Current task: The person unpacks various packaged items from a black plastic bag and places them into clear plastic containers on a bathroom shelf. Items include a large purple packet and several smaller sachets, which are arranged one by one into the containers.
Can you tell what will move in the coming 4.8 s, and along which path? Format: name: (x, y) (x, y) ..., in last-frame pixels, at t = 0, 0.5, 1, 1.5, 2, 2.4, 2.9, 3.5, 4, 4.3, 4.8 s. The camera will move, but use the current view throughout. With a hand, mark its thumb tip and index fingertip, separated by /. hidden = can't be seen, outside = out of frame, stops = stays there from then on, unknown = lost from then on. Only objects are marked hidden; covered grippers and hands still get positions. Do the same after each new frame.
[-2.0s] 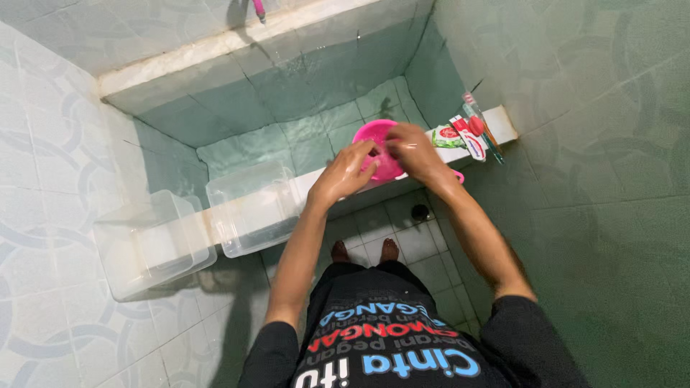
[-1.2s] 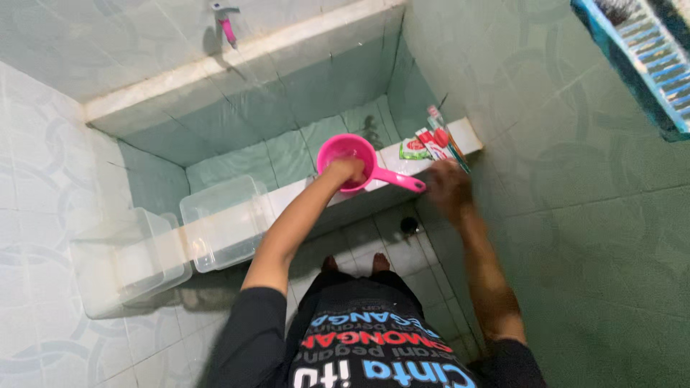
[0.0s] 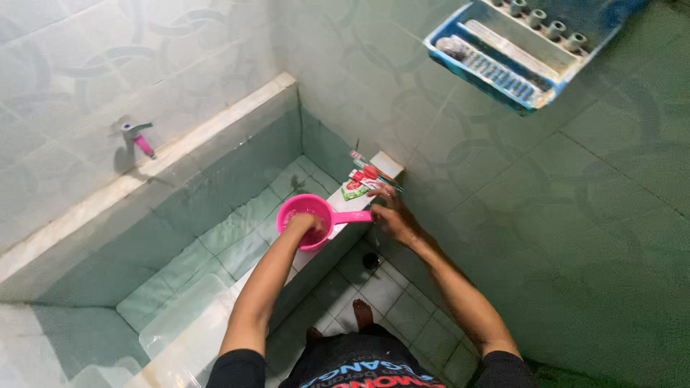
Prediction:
pink plastic water dipper: (306, 221) (306, 221) (306, 221) (306, 207) (347, 240) (384, 259) (389, 291) (427, 349) (441, 257) (331, 189) (261, 180)
left hand: (323, 228)/(317, 229) (307, 235)/(306, 228) (298, 242)/(292, 223) (357, 274)/(359, 268) (364, 253)/(377, 260) (389, 280)/(399, 282) (359, 290)/(356, 286) (350, 296)/(355, 291) (345, 287)/(349, 283) (325, 259)/(325, 253) (281, 241)/(268, 230)
right hand: (379, 216)/(377, 217) (321, 234)/(307, 228) (292, 238)/(285, 230) (336, 226)/(347, 231) (360, 267)/(365, 279) (391, 291)/(388, 298) (399, 314)/(401, 322) (418, 350)/(419, 341) (418, 299)/(423, 295) (349, 233)/(353, 229) (273, 202)/(275, 200)

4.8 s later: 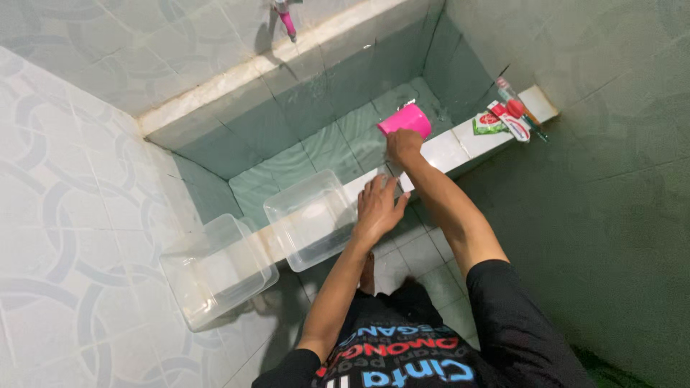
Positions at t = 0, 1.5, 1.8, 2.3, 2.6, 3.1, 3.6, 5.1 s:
pink plastic water dipper: (405, 123) (477, 235) stops
left hand: (407, 195)/(395, 179) (510, 266)/(511, 243) (521, 342)/(525, 321) outside outside/(544, 372) outside (527, 350)/(526, 349) outside/(558, 384)
right hand: (393, 145)/(395, 144) (510, 281)/(522, 277) (513, 360)/(535, 350) outside outside outside outside (549, 357)/(548, 359)

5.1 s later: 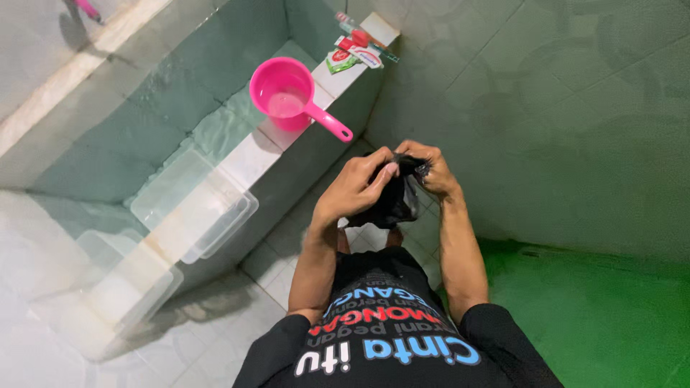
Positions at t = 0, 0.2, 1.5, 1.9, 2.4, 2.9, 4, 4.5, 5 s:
black plastic bag: (390, 196) (398, 189) (507, 145) (465, 183) (398, 305) (345, 315) (373, 348) (341, 357) (318, 365)
purple Daia detergent packet: hidden hidden (393, 182) (373, 190) (357, 202) (348, 174) (294, 182) (284, 202) (277, 204)
left hand: (393, 168)/(390, 168) (389, 151)/(392, 152) (370, 156)/(375, 166) (346, 175)/(351, 184) (366, 229)/(338, 202) (379, 238)/(325, 203) (326, 226)/(318, 215) (306, 231)/(299, 217) (300, 232)/(295, 220)
right hand: (402, 168)/(398, 167) (399, 163)/(393, 155) (399, 182)/(394, 173) (389, 194)/(386, 187) (361, 183)/(368, 187) (355, 174)/(354, 175) (345, 200)/(327, 184) (360, 187)/(351, 161) (344, 178)/(337, 158)

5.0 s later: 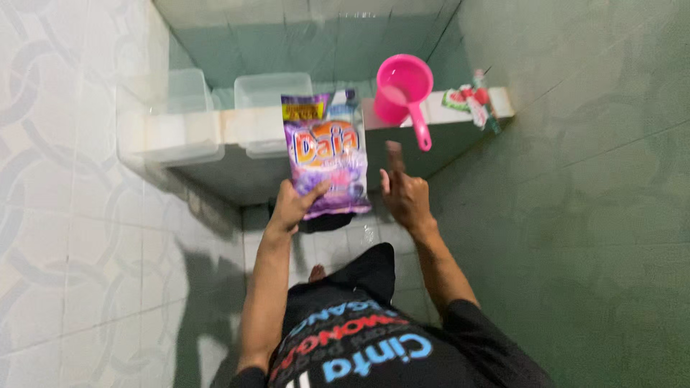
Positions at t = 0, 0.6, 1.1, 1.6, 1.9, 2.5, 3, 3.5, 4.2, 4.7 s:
black plastic bag: (326, 221) (342, 228) (341, 219) (331, 226) (340, 229) (323, 234) (338, 256) (341, 253) (313, 218) (351, 228)
purple Daia detergent packet: (326, 153) (340, 154) (341, 152) (336, 154) (341, 156) (337, 165) (354, 190) (347, 180) (348, 173) (365, 187)
left hand: (327, 183)/(326, 176) (338, 186)/(337, 178) (336, 184)/(336, 178) (333, 182)/(334, 176) (336, 188)/(336, 184) (330, 195)/(332, 185) (343, 223)/(341, 211) (339, 214)/(339, 191) (312, 181)/(315, 172) (326, 173)/(330, 164)
right hand: (384, 175)/(396, 150) (383, 173)/(404, 143) (411, 163)/(431, 134) (406, 165)/(424, 146) (379, 180)/(374, 154) (435, 163)/(434, 146) (363, 138)/(361, 129) (431, 100)/(413, 108) (383, 197)/(372, 182) (409, 182)/(398, 161)

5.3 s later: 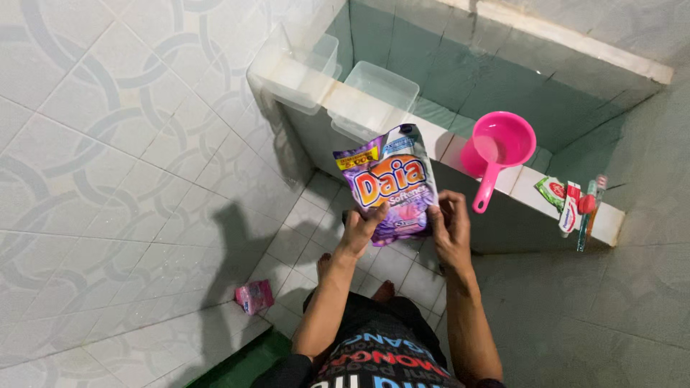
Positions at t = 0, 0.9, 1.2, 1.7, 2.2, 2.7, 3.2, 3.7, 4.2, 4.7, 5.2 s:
black plastic bag: (350, 220) (285, 184) (258, 155) (250, 162) (248, 145) (270, 127) (277, 118) (280, 114) (280, 114) (278, 115) (269, 108)
purple Daia detergent packet: (390, 184) (348, 110) (336, 104) (286, 101) outside (283, 39) (300, 43) (306, 75) (303, 71) (299, 69) (302, 50)
left hand: (384, 207)/(387, 195) (295, 163)/(297, 158) (268, 146)/(277, 138) (256, 135)/(259, 129) (240, 102)/(250, 126) (259, 87)/(265, 115) (271, 86)/(278, 102) (276, 83)/(285, 97) (275, 84)/(283, 96) (274, 84)/(280, 99) (273, 102)/(277, 108)
right hand: (431, 204)/(433, 196) (357, 126)/(359, 121) (344, 117)/(336, 119) (273, 131)/(301, 104) (328, 15)/outside (298, 39)/(298, 25) (313, 50)/(319, 47) (300, 75)/(305, 78) (302, 80)/(309, 57) (293, 81)/(299, 58) (272, 67)/(278, 68)

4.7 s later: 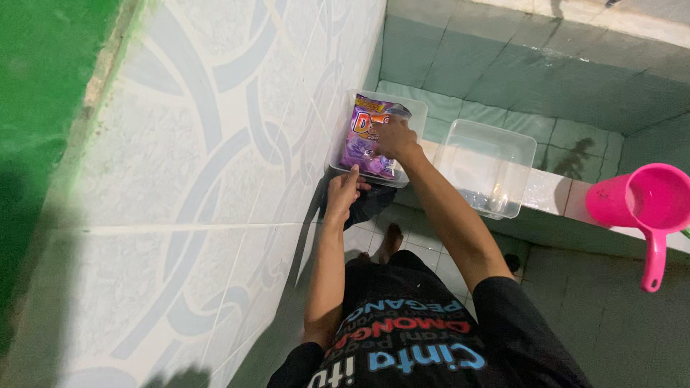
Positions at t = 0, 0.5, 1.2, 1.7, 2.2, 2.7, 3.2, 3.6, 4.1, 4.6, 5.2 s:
black plastic bag: (367, 204) (372, 216) (392, 248) (510, 305) (579, 333) (549, 312) (541, 315) (546, 331) (540, 335) (518, 325) (470, 293)
purple Daia detergent packet: (373, 136) (377, 117) stops
left hand: (356, 168)/(363, 182) (366, 197)/(367, 199) (351, 258)/(361, 248) (492, 323)/(503, 309) (585, 361)/(608, 348) (579, 366)/(601, 353) (557, 357)/(579, 344) (551, 367)/(573, 359) (546, 374)/(570, 364) (547, 379)/(570, 372) (495, 336)/(519, 332)
right hand: (374, 158)/(374, 126) (382, 183)/(386, 180) (408, 282)/(421, 230) (508, 333)/(521, 287) (558, 331)/(562, 326) (517, 302)/(522, 308) (526, 312)/(526, 314) (539, 331)/(542, 329) (526, 333)/(536, 330) (498, 324)/(501, 318) (437, 277)/(436, 268)

